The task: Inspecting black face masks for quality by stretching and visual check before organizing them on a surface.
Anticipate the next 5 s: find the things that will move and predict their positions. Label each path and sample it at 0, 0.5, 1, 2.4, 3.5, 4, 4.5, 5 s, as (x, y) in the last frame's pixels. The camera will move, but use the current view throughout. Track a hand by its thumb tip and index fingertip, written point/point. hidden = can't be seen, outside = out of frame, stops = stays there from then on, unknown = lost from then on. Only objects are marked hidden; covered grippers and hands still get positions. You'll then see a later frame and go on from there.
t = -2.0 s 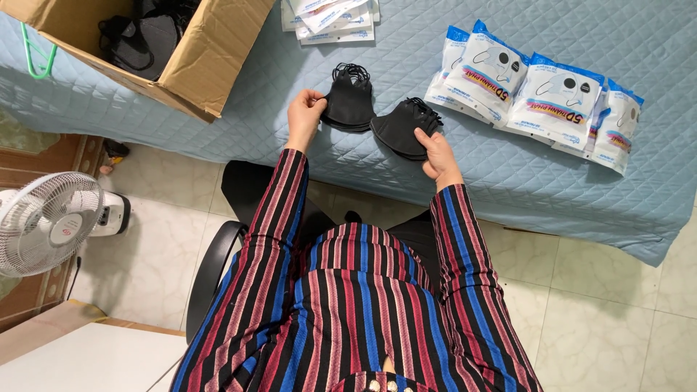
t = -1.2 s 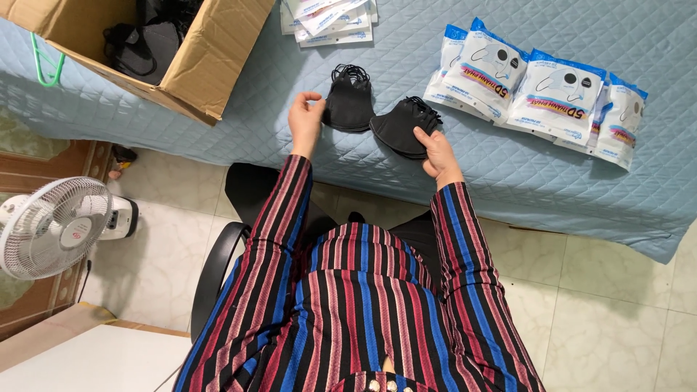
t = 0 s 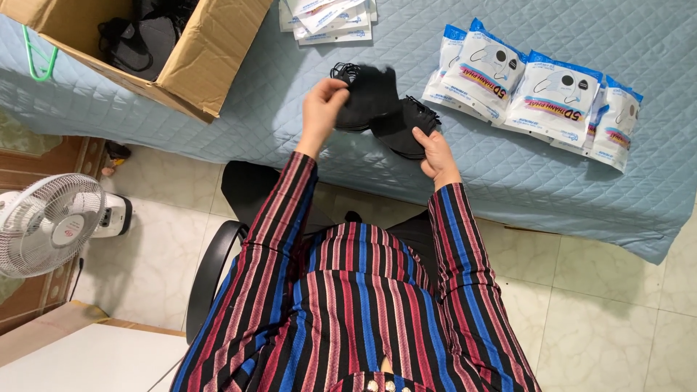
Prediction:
black face mask: (368, 95) (344, 95) (347, 105) (344, 100) stops
left hand: (346, 92)/(347, 84) (320, 100)/(317, 93) (324, 107)/(323, 100) (382, 136)/(374, 118) (386, 138)/(382, 125) (382, 126)/(383, 124) (374, 124)/(375, 125) (383, 123)/(378, 120)

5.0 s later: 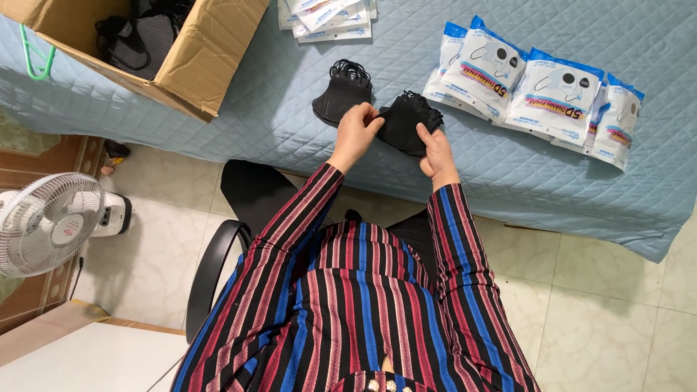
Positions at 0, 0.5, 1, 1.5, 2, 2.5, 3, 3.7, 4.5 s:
black face mask: (406, 122) (381, 97) (344, 97) (346, 102) (345, 97) (345, 97) (345, 97) hidden hidden
black face mask: hidden hidden (399, 120) (399, 120) (398, 120) (399, 120) (395, 118) (358, 86) (347, 100)
left hand: (382, 120)/(376, 118) (351, 85)/(348, 80) (320, 101)/(317, 97) (322, 104)/(319, 99) (326, 104)/(318, 94) (364, 107)/(357, 97) (375, 122)/(373, 113) (336, 93)/(335, 84) (325, 107)/(322, 96)

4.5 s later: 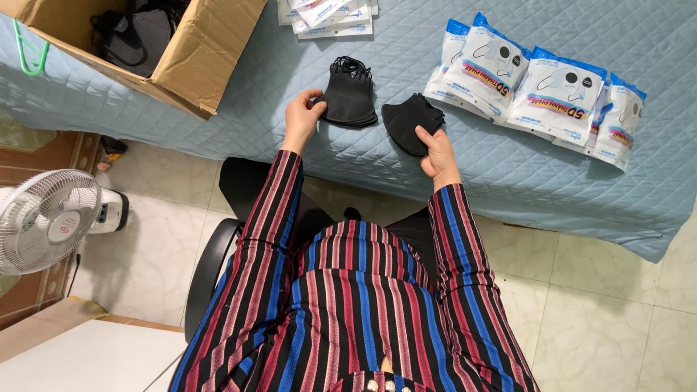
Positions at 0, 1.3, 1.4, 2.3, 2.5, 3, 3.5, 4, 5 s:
left hand: (325, 106)/(322, 94) (322, 98)/(319, 91) (321, 98)/(318, 91) (320, 100)/(317, 90) (320, 99)/(317, 89) (319, 100)/(317, 90) (320, 100)/(318, 90) (313, 98)/(314, 89) (384, 126)/(381, 114)
right hand: (415, 127)/(418, 112) (416, 128)/(418, 113) (416, 128)/(418, 114) (423, 120)/(418, 113) (426, 118)/(418, 112) (442, 116)/(421, 109) (438, 117)/(421, 110) (426, 120)/(415, 123) (424, 125)/(416, 125)

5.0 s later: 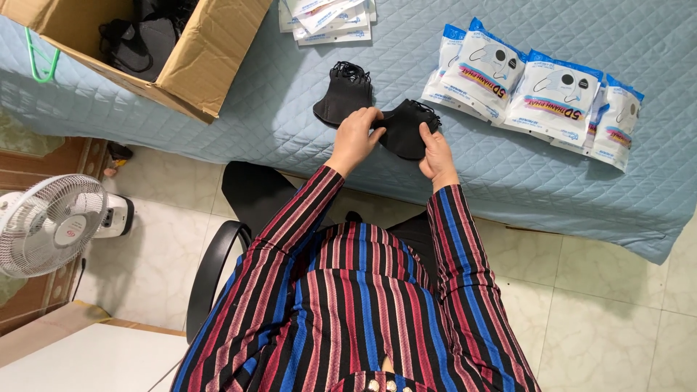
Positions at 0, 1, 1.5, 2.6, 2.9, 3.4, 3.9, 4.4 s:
black face mask: (405, 127) (347, 81) (348, 102) stops
left hand: (384, 130)/(380, 118) (321, 86)/(318, 79) (324, 105)/(322, 98) (321, 102)/(317, 95) (321, 101)/(317, 95) (322, 99)/(318, 90) (384, 124)/(378, 108) (373, 121)/(377, 111)

